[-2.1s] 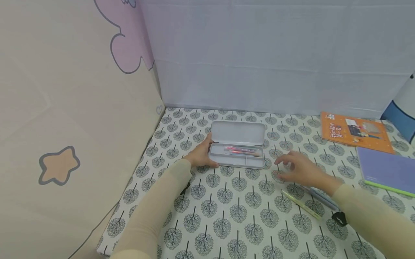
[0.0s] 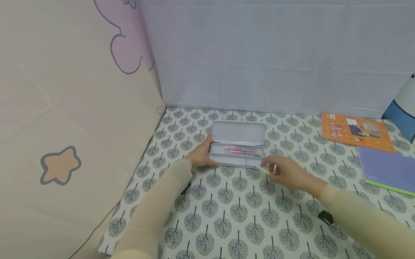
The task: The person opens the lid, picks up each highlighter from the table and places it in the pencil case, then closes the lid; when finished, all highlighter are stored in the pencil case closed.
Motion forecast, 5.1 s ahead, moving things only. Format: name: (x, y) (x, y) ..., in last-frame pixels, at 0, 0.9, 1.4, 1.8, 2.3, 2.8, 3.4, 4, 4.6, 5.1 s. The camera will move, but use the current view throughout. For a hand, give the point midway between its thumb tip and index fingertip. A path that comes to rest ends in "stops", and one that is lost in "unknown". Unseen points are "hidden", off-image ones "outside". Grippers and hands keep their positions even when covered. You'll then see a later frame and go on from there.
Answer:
yellow highlighter: (271, 173) (240, 155) (227, 157) (225, 159) (229, 160) stops
gray highlighter: (319, 196) (319, 196) (319, 196) (319, 196) (319, 196) (319, 196) (319, 196) (319, 196) (313, 191) (309, 192)
right hand: (265, 172) (235, 155) (222, 155) (220, 154) (228, 160) (248, 166) (279, 176) (302, 190) (303, 193) (300, 191)

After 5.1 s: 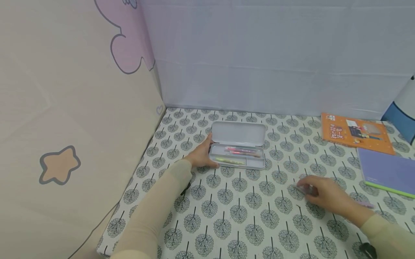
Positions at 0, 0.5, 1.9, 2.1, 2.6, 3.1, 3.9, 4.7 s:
gray highlighter: (309, 192) (299, 179) (239, 155) (233, 156) (225, 158) (227, 160) (230, 162) (230, 162)
right hand: (300, 192) (289, 177) (232, 156) (226, 156) (217, 158) (217, 158) (247, 164) (290, 180)

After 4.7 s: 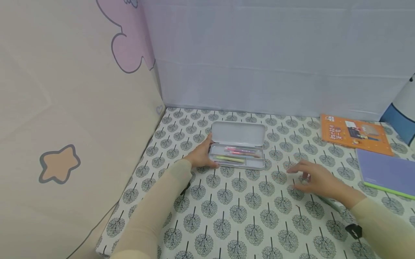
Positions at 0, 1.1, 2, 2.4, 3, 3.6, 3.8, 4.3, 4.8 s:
gray-green highlighter: (329, 201) (313, 191) (274, 170) (256, 162) (237, 158) (225, 157) (225, 157) (231, 160) (231, 160)
right hand: (289, 181) (304, 189) (265, 168) (248, 163) (231, 159) (220, 159) (219, 159) (231, 161) (253, 165)

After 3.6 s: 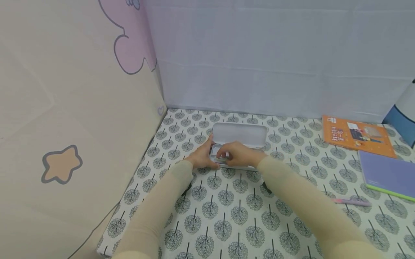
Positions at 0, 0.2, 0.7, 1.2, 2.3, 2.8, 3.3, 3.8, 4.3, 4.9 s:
pink and purple highlighter: (351, 201) (351, 201) (351, 201) (351, 201) (351, 201) (351, 201) (345, 201) (325, 189) (298, 171) (266, 156)
right hand: (221, 160) (220, 160) (232, 162) (254, 166) (315, 187) (334, 197) (330, 200) (313, 187) (286, 170) (258, 156)

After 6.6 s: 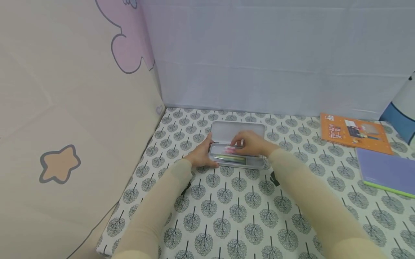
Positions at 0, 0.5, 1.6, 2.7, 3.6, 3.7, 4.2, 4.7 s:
left hand: (214, 148) (214, 148) (216, 147) (214, 127) (216, 119) (215, 119) (218, 124) (221, 136)
right hand: (232, 149) (244, 151) (269, 147) (262, 132) (257, 124) (257, 124) (256, 129) (254, 138)

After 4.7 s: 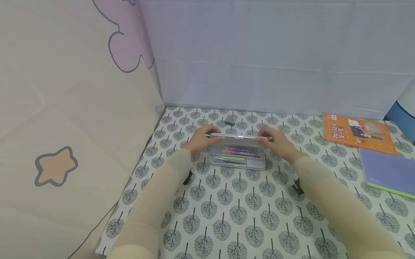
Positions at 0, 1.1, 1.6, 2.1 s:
left hand: (222, 136) (221, 158) (220, 161) (221, 161)
right hand: (255, 138) (251, 160) (251, 164) (251, 164)

